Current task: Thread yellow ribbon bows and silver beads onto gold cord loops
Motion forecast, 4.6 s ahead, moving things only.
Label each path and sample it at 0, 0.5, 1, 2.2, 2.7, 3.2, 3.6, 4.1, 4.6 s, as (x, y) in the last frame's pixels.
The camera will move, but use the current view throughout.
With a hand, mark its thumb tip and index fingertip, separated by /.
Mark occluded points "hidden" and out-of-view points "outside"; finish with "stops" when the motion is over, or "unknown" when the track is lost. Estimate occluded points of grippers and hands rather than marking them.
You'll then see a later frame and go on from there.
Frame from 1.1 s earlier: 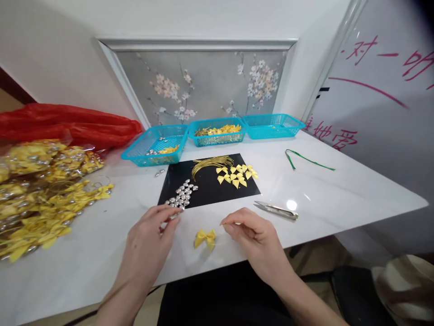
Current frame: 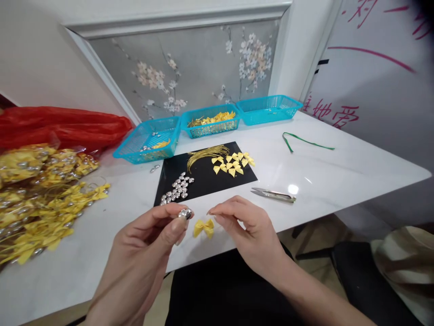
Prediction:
yellow ribbon bow: (203, 227) (203, 231) (204, 229) (198, 234) (202, 233) (206, 231) (198, 226) (195, 232) (192, 240)
silver bead: (186, 214) (162, 188) (148, 174) stops
silver bead: hidden hidden hidden (195, 223) (205, 223) (199, 215) (172, 230) (169, 245) (167, 240)
thin gold cord loop: (215, 218) (216, 220) (217, 221) (202, 226) (205, 219) (207, 214) hidden hidden hidden
left hand: (183, 216)/(185, 210) (152, 178)/(146, 171) (172, 193)/(170, 193) (194, 226)/(189, 218) (199, 232)/(204, 227) (200, 220)/(201, 216) (170, 233)/(167, 224) (165, 244)/(170, 235) (164, 241)/(168, 232)
right hand: (219, 215)/(206, 218) (215, 216)/(204, 220) (222, 214)/(212, 215) (209, 229)/(200, 236) (213, 226)/(204, 229) (216, 212)/(207, 213) (199, 240)/(195, 247) (200, 233)/(193, 242) (194, 231)/(196, 240)

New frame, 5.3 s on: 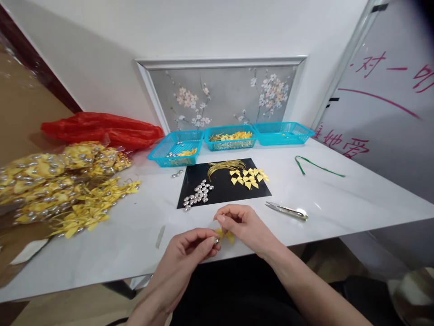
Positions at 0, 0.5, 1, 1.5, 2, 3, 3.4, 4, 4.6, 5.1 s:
yellow ribbon bow: (225, 235) (226, 234) (218, 240) (220, 237) (222, 242) (231, 239) (236, 238) (241, 238) (249, 262) (228, 244)
silver bead: (216, 241) (219, 245) (216, 246) (208, 230) (213, 232) (222, 241) (235, 241) (241, 243) (244, 267) (229, 252)
thin gold cord loop: (216, 224) (217, 223) (217, 226) (217, 229) (217, 232) (228, 218) (232, 222) (239, 221) (243, 239) (249, 257)
left hand: (219, 235)/(221, 236) (221, 242)/(222, 247) (220, 242)/(220, 249) (209, 230)/(204, 227) (214, 234)/(209, 228) (225, 241)/(229, 236) (220, 232)/(224, 224) (237, 234)/(242, 239) (244, 246)/(245, 262) (226, 239)/(227, 249)
right hand: (216, 218)/(216, 222) (214, 216)/(209, 219) (221, 236)/(213, 246) (225, 229)/(216, 237) (223, 232)/(213, 240) (230, 199)/(232, 208) (232, 200)/(236, 211) (243, 194)/(246, 206) (244, 187)/(247, 197) (257, 240)/(254, 252)

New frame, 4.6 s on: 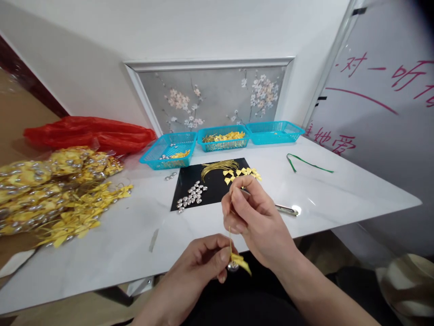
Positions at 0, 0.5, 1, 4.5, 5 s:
yellow ribbon bow: (237, 261) (218, 244) (211, 246) (215, 266) (215, 269)
silver bead: (233, 266) (220, 252) (225, 254) hidden hidden
thin gold cord loop: (231, 239) (235, 256) hidden hidden hidden
left hand: (234, 246)/(236, 262) (216, 240)/(218, 250) (207, 247)/(208, 251) unknown
right hand: (231, 188)/(234, 197) (242, 239)/(239, 251) (241, 248)/(219, 248) (232, 257)/(222, 278) (227, 259)/(226, 286)

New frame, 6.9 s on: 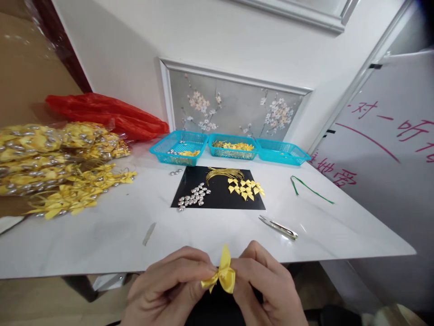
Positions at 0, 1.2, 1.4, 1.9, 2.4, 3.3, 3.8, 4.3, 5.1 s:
yellow ribbon bow: (222, 273) (226, 269) (227, 273) (220, 255) (213, 253) (212, 255) (211, 256) (215, 264) (212, 269)
silver bead: hidden (225, 276) (229, 280) (223, 265) (218, 262) (213, 268) (211, 272) (207, 277) (202, 279)
thin gold cord loop: hidden (225, 236) (227, 233) hidden hidden hidden hidden (227, 255) (226, 248)
left hand: (206, 278)/(217, 284) (218, 257)/(220, 282) (225, 258)/(215, 291) (217, 252)/(210, 281) (221, 254)/(208, 236) (216, 262)/(209, 235) (212, 258)/(216, 259) (211, 255)/(213, 256) (208, 264)/(212, 241)
right hand: (231, 268)/(215, 283) (224, 205)/(231, 214) (228, 190)/(237, 196) (226, 243)/(227, 252) (224, 251)/(224, 269) (224, 255)/(226, 275) (220, 260)/(219, 280) (230, 238)/(223, 261) (224, 257)/(206, 249)

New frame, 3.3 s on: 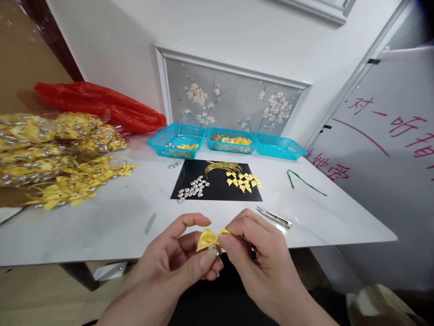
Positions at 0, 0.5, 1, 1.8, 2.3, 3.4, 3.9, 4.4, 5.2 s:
yellow ribbon bow: (212, 239) (211, 240) (216, 246) (213, 251) (206, 252) (224, 221) (229, 217) (226, 212) (228, 210)
silver bead: (214, 250) (212, 254) (208, 258) (204, 260) hidden (222, 227) (226, 220) (227, 216) (228, 214)
thin gold cord loop: hidden hidden (227, 238) (226, 232) (216, 236) hidden (237, 205) (234, 204) (234, 207)
left hand: (216, 244)/(209, 222) (213, 241)/(216, 242) (212, 239)/(213, 240) (209, 246)/(212, 227) (192, 226)/(207, 228) (223, 217)/(226, 215) (223, 215)/(228, 223) (220, 200)/(222, 202) (229, 163)/(229, 159)
right hand: (224, 239)/(226, 256) (220, 243)/(219, 260) (229, 223)/(223, 244) (223, 240)/(207, 233) (220, 242)/(222, 252) (230, 219)/(226, 227) (246, 196)/(234, 195) (243, 202)/(232, 198) (238, 209)/(227, 200)

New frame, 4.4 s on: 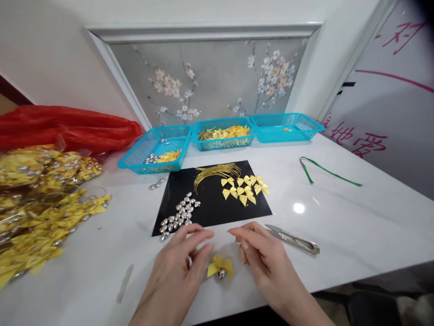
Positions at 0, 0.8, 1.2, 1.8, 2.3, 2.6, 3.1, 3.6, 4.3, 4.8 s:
yellow ribbon bow: (220, 266) (224, 258) (223, 258) (226, 270) (226, 284) (226, 293) (224, 290) hidden hidden hidden
silver bead: (222, 274) (225, 265) (224, 265) (227, 280) (224, 292) (223, 301) (226, 302) hidden hidden hidden
thin gold cord loop: (231, 248) (232, 248) (231, 249) (239, 254) hidden hidden hidden hidden hidden hidden
gold cord strand: hidden hidden (215, 163) (197, 174) (215, 278) (221, 268) (215, 284) (217, 309) (219, 302) (206, 306)
left hand: (212, 240)/(217, 237) (223, 167)/(222, 161) (218, 162)/(217, 155) (193, 150)/(193, 149) (214, 251)/(203, 250) (200, 273)/(195, 274) (214, 305)/(214, 285) (215, 325)/(217, 309) outside/(217, 309) outside/(202, 306)
right hand: (245, 240)/(227, 236) (239, 248)/(221, 240) (239, 246)/(222, 238) (252, 244)/(232, 243) (222, 302)/(208, 317) (225, 265)/(217, 278) (234, 274)/(211, 269) (233, 286)/(205, 280) (228, 289)/(208, 291) (225, 287)/(213, 295)

